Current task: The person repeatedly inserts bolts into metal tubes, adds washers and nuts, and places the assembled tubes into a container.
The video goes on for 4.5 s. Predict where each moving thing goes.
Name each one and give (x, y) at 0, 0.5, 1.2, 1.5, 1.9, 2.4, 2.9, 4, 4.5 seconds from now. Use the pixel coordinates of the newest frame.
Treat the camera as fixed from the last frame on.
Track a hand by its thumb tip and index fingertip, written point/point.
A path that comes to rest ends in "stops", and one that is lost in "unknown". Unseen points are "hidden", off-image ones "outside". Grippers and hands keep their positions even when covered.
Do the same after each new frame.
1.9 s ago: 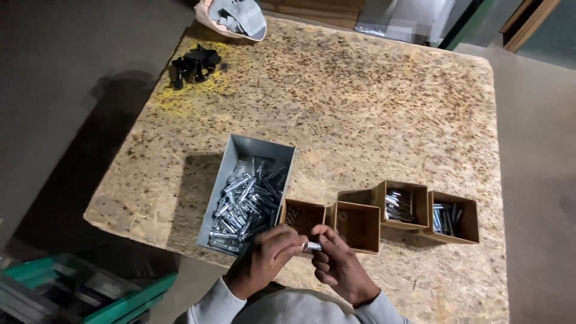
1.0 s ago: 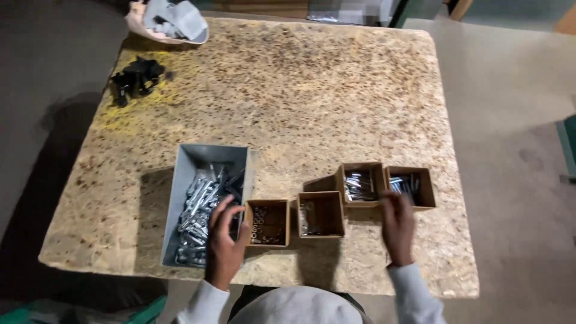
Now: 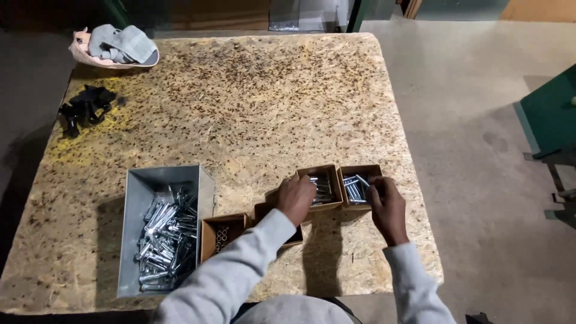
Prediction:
silver metal tube: hidden (316, 198) (311, 212) (325, 220) (337, 230) (324, 232) (297, 229) (298, 233) (291, 240)
silver bolt: (364, 182) (345, 210) (316, 217) (324, 222) (338, 232) (324, 233) (294, 232) (293, 236) (287, 245)
small metal washer: hidden hidden hidden hidden hidden hidden (282, 227) (291, 233) (282, 242)
left hand: (309, 195)/(310, 196) (305, 188)/(311, 187) (296, 206)/(299, 203) (292, 213)/(292, 219) (288, 221)/(291, 220) (284, 222)/(291, 222) (282, 232)/(282, 229) (244, 233)/(248, 234) (276, 248)/(274, 240)
right hand: (371, 187)/(371, 182) (347, 208)/(345, 208) (323, 214)/(314, 211) (332, 218)/(327, 222) (342, 229)/(344, 235) (330, 231)/(327, 233) (301, 231)/(296, 233) (300, 235)/(300, 235) (294, 244)/(291, 247)

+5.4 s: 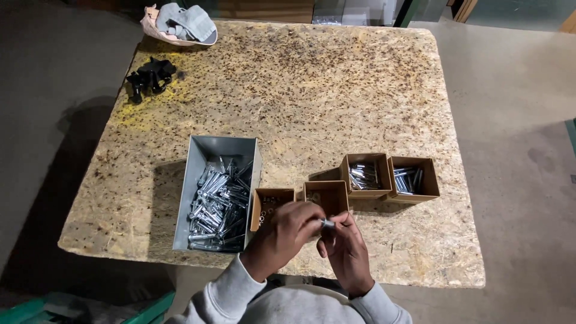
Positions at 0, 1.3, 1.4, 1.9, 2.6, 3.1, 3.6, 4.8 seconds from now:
silver metal tube: (328, 224) (281, 226) (274, 227) (196, 183) stops
silver bolt: (330, 225) (276, 224) (268, 226) hidden hidden hidden hidden hidden
small metal washer: (324, 223) (269, 224) (260, 224) hidden hidden hidden hidden hidden
small hex nut: (321, 222) (263, 224) (258, 224) hidden hidden hidden hidden hidden
silver metal tube: hidden hidden hidden hidden hidden hidden (352, 180) (341, 193)
silver bolt: hidden hidden hidden hidden hidden (409, 165) (369, 188) (369, 202)
left hand: (321, 224)/(321, 223) (262, 224)/(263, 222) (256, 224)/(257, 223) (223, 199)/(225, 202) (352, 175)/(356, 174) (362, 172)/(360, 172) (339, 173)/(342, 176) (327, 182)/(330, 183)
right hand: (337, 224)/(334, 223) (285, 222)/(281, 225) (278, 224)/(273, 227) (375, 207)/(371, 201) (395, 184)/(408, 177) (408, 173)/(410, 171) (374, 195)/(369, 182) (402, 188)/(393, 184)

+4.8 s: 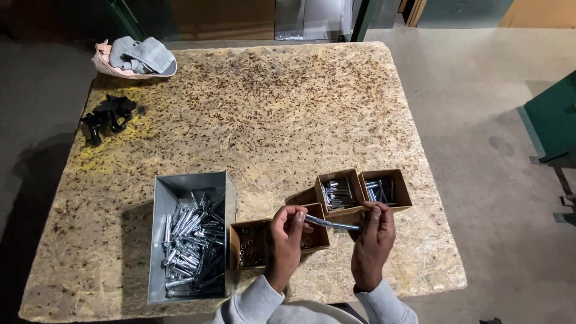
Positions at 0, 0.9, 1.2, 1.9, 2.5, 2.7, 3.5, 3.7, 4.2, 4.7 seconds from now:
silver metal tube: (318, 221) (348, 238) (350, 243) (322, 233) (320, 242) (316, 244) (309, 249) (307, 250) (303, 252) (298, 253)
silver bolt: (346, 227) (349, 239) (351, 244) (324, 235) (320, 243) (317, 244) (312, 250) (310, 250) (305, 253) (300, 254)
small metal washer: hidden hidden hidden (315, 228) (320, 239) (315, 241) (302, 246) (302, 249) (298, 251) (294, 253)
small hex nut: hidden hidden hidden hidden hidden hidden (297, 247) (296, 251) (291, 253) (287, 255)
left hand: (302, 212)/(305, 212) (306, 232)/(309, 239) (311, 233)/(310, 237) (313, 230)/(316, 227) (265, 242)/(272, 244) (269, 239)/(274, 236) (303, 252)/(293, 252) (297, 255)/(293, 252) (293, 263)/(301, 248) (279, 264)/(289, 254)
right hand: (375, 209)/(366, 206) (348, 229)/(343, 230) (349, 240)/(346, 237) (328, 237)/(324, 234) (327, 246)/(327, 242) (325, 247)/(324, 244) (317, 247)/(316, 250) (315, 248)/(314, 250) (310, 248)/(308, 249) (305, 251)/(304, 253)

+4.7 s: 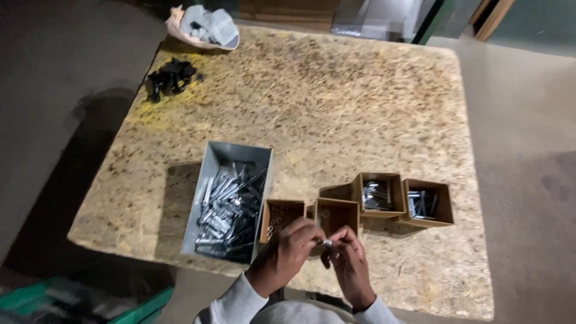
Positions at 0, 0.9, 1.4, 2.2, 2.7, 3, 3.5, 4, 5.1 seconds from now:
silver metal tube: (328, 243) (273, 236) hidden hidden hidden hidden hidden hidden hidden
silver bolt: (329, 244) (277, 236) hidden hidden hidden hidden hidden hidden hidden
small metal washer: (323, 242) (263, 235) hidden hidden hidden hidden hidden hidden hidden
small hex nut: (320, 241) (259, 235) hidden hidden hidden hidden hidden hidden hidden
silver metal tube: hidden hidden hidden hidden (383, 203) (368, 216) (379, 240) (371, 248) (349, 243)
silver bolt: hidden hidden hidden hidden (400, 208) (389, 228) (380, 242) (372, 250) (350, 245)
left hand: (310, 247)/(323, 241) (256, 239)/(258, 233) (226, 208)/(233, 201) (366, 189)/(367, 189) (372, 203)/(373, 198) (358, 213)/(359, 211) (320, 223)/(325, 224) (326, 213)/(328, 220) (343, 239)/(346, 228)
right hand: (334, 242)/(334, 244) (286, 236)/(280, 244) (415, 221)/(412, 210) (430, 191)/(433, 182) (401, 215)/(403, 205) (394, 216)/(394, 221) (381, 232)/(379, 235) (373, 247)/(372, 242) (353, 246)/(351, 240)

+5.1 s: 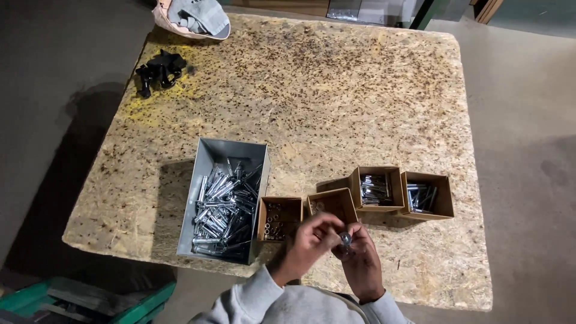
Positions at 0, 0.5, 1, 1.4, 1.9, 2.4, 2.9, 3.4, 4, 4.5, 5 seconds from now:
silver metal tube: (346, 240) (344, 238) (338, 237) (328, 244) (333, 244) (331, 238) (332, 237) (333, 233) (332, 232) (322, 233) (318, 229)
silver bolt: (347, 242) (344, 239) (339, 239) (329, 245) (335, 245) (332, 239) (333, 238) (334, 235) (332, 235) (323, 234) (320, 230)
small metal washer: (345, 238) (344, 237) (338, 235) (327, 242) (330, 243) (328, 235) (326, 231) (331, 230) (331, 223) (318, 231) (315, 228)
left hand: (339, 238)/(342, 226) (283, 220)/(289, 227) (281, 217)/(289, 220) (325, 243)/(326, 238) (317, 247)/(325, 244) (283, 225)/(286, 219) (283, 218)/(287, 227) (281, 217)/(286, 222) (294, 221)/(290, 229) (315, 235)/(313, 232) (309, 229)/(312, 224)
right hand: (350, 244)/(347, 237) (350, 244)/(348, 236) (344, 243)/(343, 236) (334, 249)/(332, 242) (334, 247)/(332, 240) (338, 244)/(334, 239) (338, 245)/(338, 238) (338, 241)/(337, 233) (335, 234)/(331, 224) (325, 235)/(326, 232) (324, 230)/(319, 228)

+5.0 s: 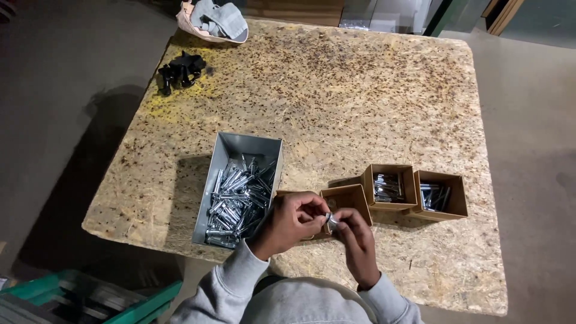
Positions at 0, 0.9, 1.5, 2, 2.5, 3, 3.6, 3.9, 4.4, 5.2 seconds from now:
silver metal tube: (333, 222) (328, 224) (320, 228) (248, 194) hidden hidden hidden hidden hidden hidden
silver bolt: (335, 223) (330, 226) (321, 228) hidden hidden hidden hidden hidden hidden hidden
small metal washer: (330, 221) (326, 223) (317, 227) hidden hidden hidden hidden hidden hidden hidden
small hex nut: (327, 217) (323, 220) (313, 225) hidden hidden hidden hidden hidden hidden hidden
silver metal tube: hidden hidden hidden hidden hidden hidden hidden hidden (381, 185) (346, 195)
silver bolt: hidden hidden hidden hidden hidden hidden hidden hidden (406, 200) (360, 205)
left hand: (325, 220)/(329, 214) (322, 220)/(323, 217) (316, 217)/(305, 223) (217, 191)/(229, 185) (323, 213)/(336, 218) (387, 192)/(389, 186) (389, 183)/(388, 186) (399, 188)/(394, 184) (384, 187)/(381, 173) (353, 202)/(351, 192)
right hand: (339, 223)/(334, 221) (330, 228)/(333, 225) (322, 229)/(322, 228) (270, 216)/(263, 194) (426, 201)/(425, 191) (412, 201)/(419, 195) (414, 196)/(418, 191) (414, 197)/(422, 191) (427, 204)/(414, 198) (363, 210)/(357, 197)

